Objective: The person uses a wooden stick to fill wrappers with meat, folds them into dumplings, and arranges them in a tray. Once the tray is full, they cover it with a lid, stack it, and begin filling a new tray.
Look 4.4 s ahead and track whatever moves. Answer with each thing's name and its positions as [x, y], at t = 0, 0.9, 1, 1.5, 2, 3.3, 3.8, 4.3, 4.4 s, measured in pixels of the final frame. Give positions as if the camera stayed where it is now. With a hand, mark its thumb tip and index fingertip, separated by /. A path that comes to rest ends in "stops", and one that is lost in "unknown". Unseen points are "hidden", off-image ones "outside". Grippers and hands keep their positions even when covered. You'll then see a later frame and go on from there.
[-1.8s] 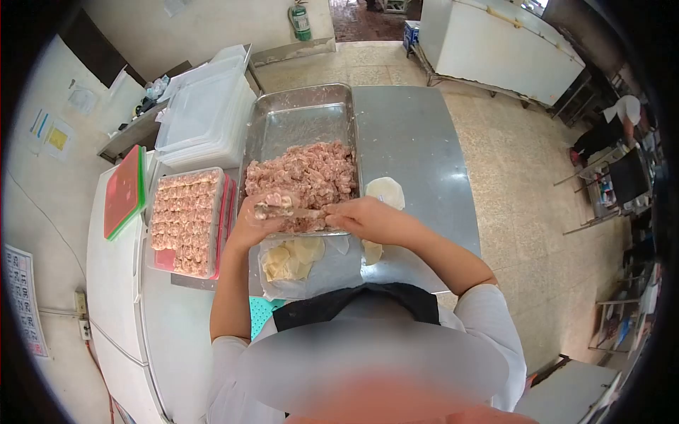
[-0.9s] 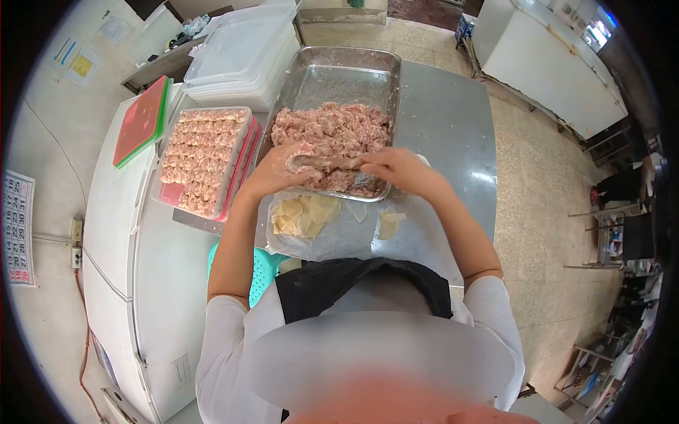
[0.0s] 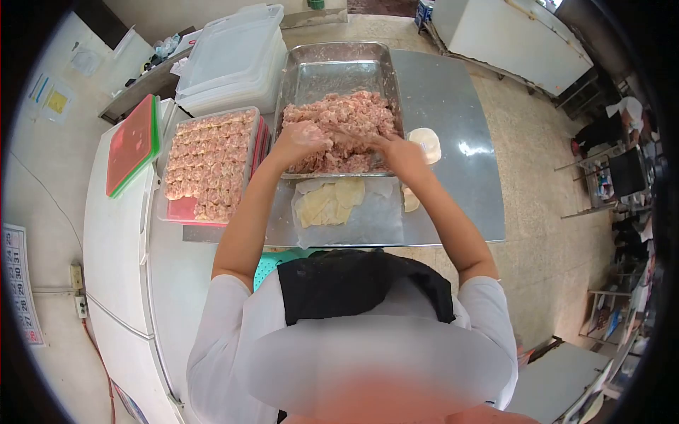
wooden stick: [359, 138] [319, 153] [287, 172] [333, 181] [325, 180] [369, 166] [353, 145] [327, 134] [332, 135]
meat dumpling in wrapper: [312, 135] [270, 155] [250, 164] [178, 205] [187, 197] hidden hidden hidden hidden
meat dumpling in wrapper: hidden hidden hidden hidden hidden [311, 193] [302, 159] [295, 138] [298, 138]
left hand: [325, 147]/[320, 135] [288, 171]/[282, 151] [267, 177]/[262, 157] [182, 213]/[171, 190] [192, 203]/[183, 177] [305, 191]/[304, 185] [282, 155]/[295, 145] [261, 125]/[292, 116] [267, 125]/[295, 117]
right hand: [377, 150]/[378, 142] [350, 164]/[352, 153] [316, 184]/[319, 174] [344, 199]/[341, 197] [338, 198]/[336, 194] [390, 162]/[398, 167] [369, 151]/[370, 156] [353, 148]/[356, 142] [357, 145]/[360, 142]

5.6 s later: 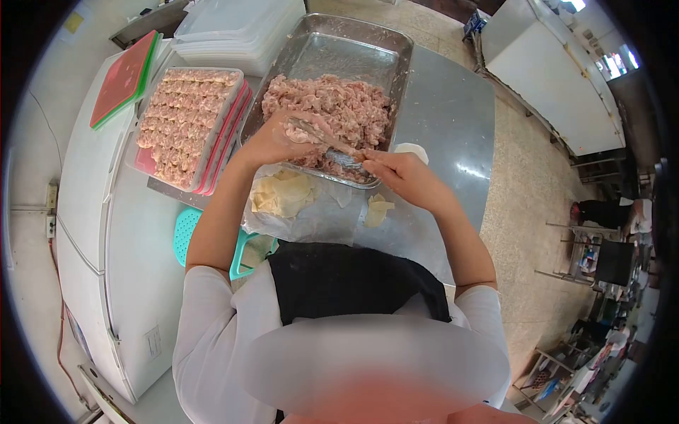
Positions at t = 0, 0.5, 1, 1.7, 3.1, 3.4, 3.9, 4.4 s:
wooden stick: [337, 144] [345, 131] [340, 140] [289, 155] [263, 160] [364, 159] [370, 162] [341, 174]
meat dumpling in wrapper: [300, 131] [306, 126] [299, 131] [254, 145] [150, 155] hidden hidden hidden
meat dumpling in wrapper: hidden hidden hidden hidden hidden hidden [293, 192] [257, 172]
left hand: [315, 150]/[327, 126] [315, 144]/[316, 124] [311, 145]/[315, 126] [264, 169]/[271, 143] [150, 162]/[154, 144] [147, 166]/[145, 147] [295, 197]/[299, 185] [255, 172]/[256, 161]
right hand: [368, 167]/[365, 158] [373, 148]/[371, 140] [369, 151]/[364, 141] [321, 180]/[320, 168] [273, 186]/[279, 175] [394, 163]/[405, 164] [394, 166]/[396, 168] [361, 188]/[365, 190]

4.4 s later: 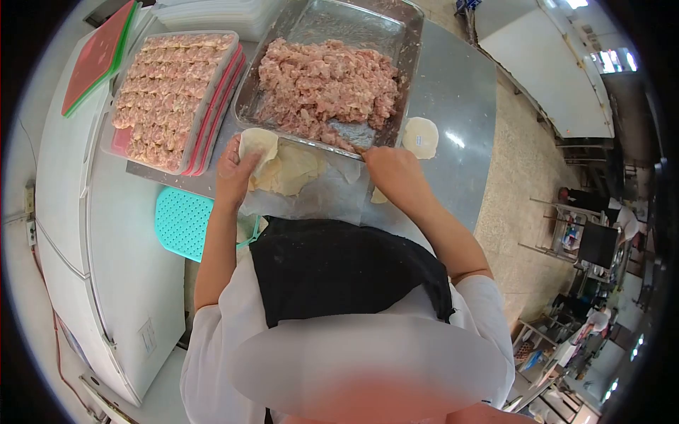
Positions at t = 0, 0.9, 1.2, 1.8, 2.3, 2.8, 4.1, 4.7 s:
wooden stick: [354, 148] [307, 94] [308, 85] [367, 112] [359, 98] [355, 113] [256, 131] [345, 115]
meat dumpling in wrapper: [258, 146] [261, 74] [265, 75] [316, 89] [317, 87] [299, 108] [119, 132] hidden
left hand: [256, 147]/[255, 134] [218, 53]/[267, 46] [226, 42]/[275, 40] [336, 115]/[346, 85] [326, 105]/[319, 88] [311, 134]/[314, 95] [128, 140]/[117, 116] [121, 145]/[119, 121]
right hand: [376, 164]/[380, 166] [332, 118]/[337, 107] [342, 119]/[346, 111] [393, 135]/[382, 128] [385, 118]/[380, 104] [396, 135]/[392, 125] [260, 154]/[263, 146] [378, 118]/[385, 122]

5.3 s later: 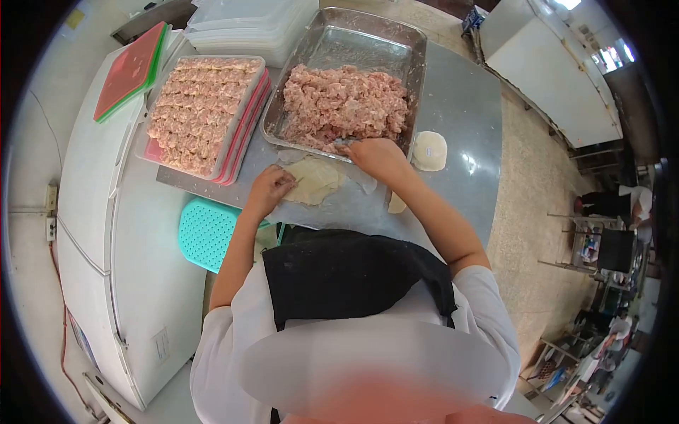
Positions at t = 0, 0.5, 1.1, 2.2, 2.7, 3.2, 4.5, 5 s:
wooden stick: [344, 149] [349, 153] [342, 129] [362, 116] [382, 124] [364, 119] [270, 137] [280, 139]
meat dumpling in wrapper: [300, 182] [274, 148] [257, 115] [310, 103] [334, 105] [324, 110] [148, 136] [155, 139]
left hand: [293, 187]/[289, 179] [259, 137]/[272, 132] [249, 112]/[254, 103] [275, 75]/[313, 74] [340, 105]/[341, 68] [339, 120]/[335, 108] [154, 149]/[152, 124] [158, 155]/[158, 128]
right hand: [353, 154]/[360, 155] [362, 156]/[369, 159] [351, 127]/[364, 129] [387, 137]/[389, 130] [405, 139]/[397, 137] [391, 137]/[388, 128] [271, 152]/[277, 134] [286, 165]/[291, 156]

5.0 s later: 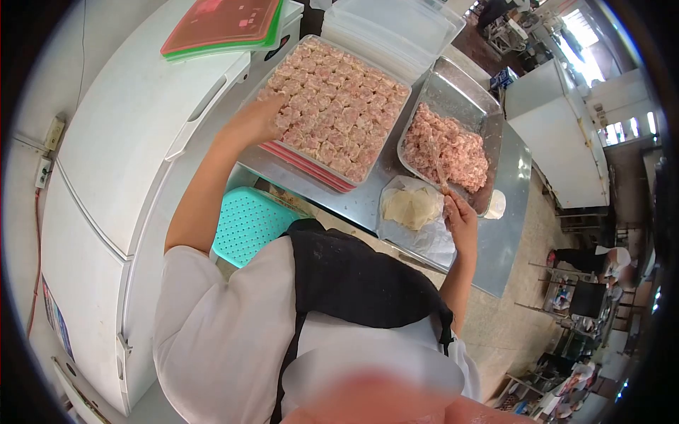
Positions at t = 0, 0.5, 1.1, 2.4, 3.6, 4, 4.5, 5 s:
wooden stick: [440, 175] [452, 182] [471, 195] [440, 172] [508, 183] [495, 180] [468, 180] [483, 171]
meat dumpling in wrapper: hidden hidden [431, 209] [417, 175] [486, 161] [470, 167] [469, 150] [466, 156]
left hand: [276, 132]/[282, 100] [282, 124]/[287, 97] [430, 215]/[434, 206] [418, 164]/[423, 157] [494, 171]/[487, 148] [472, 184]/[472, 172] [474, 158]/[474, 135] [473, 167]/[472, 142]
right hand: [446, 199]/[443, 191] [468, 203]/[464, 196] [488, 204]/[488, 204] [454, 179]/[449, 189] [522, 195]/[515, 194] [506, 197]/[501, 190] [482, 186]/[482, 188] [495, 187]/[488, 187]

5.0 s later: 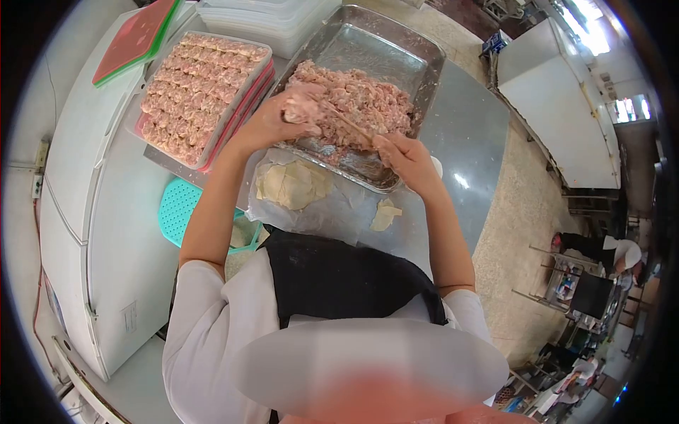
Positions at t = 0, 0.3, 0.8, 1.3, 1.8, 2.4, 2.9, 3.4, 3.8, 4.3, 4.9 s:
wooden stick: [354, 126] [386, 128] [354, 125] [352, 151] [216, 145] [280, 151] [281, 155] [354, 161] [356, 165] [368, 168] [340, 139]
meat dumpling in wrapper: [300, 110] [314, 115] [316, 110] [305, 132] [182, 130] [136, 115] hidden hidden hidden hidden hidden
round dumpling wrapper: hidden hidden hidden hidden hidden hidden hidden hidden hidden [288, 171] [269, 120]
left hand: [313, 123]/[311, 89] [329, 139]/[336, 114] [332, 131]/[331, 111] [317, 155]/[320, 135] [194, 157]/[203, 120] [137, 126]/[135, 108] [148, 117]/[145, 93] [139, 119]/[143, 90] [283, 181]/[286, 167] [275, 171]/[279, 170] [261, 110]/[267, 92]
right hand: [376, 146]/[371, 149] [410, 146]/[408, 137] [381, 144]/[377, 139] [383, 171]/[383, 164] [240, 166]/[250, 151] [285, 182]/[289, 173] [291, 179]/[299, 167] [366, 176]/[370, 176] [372, 178]/[372, 177] [395, 178]/[396, 179] [355, 158]/[354, 163]

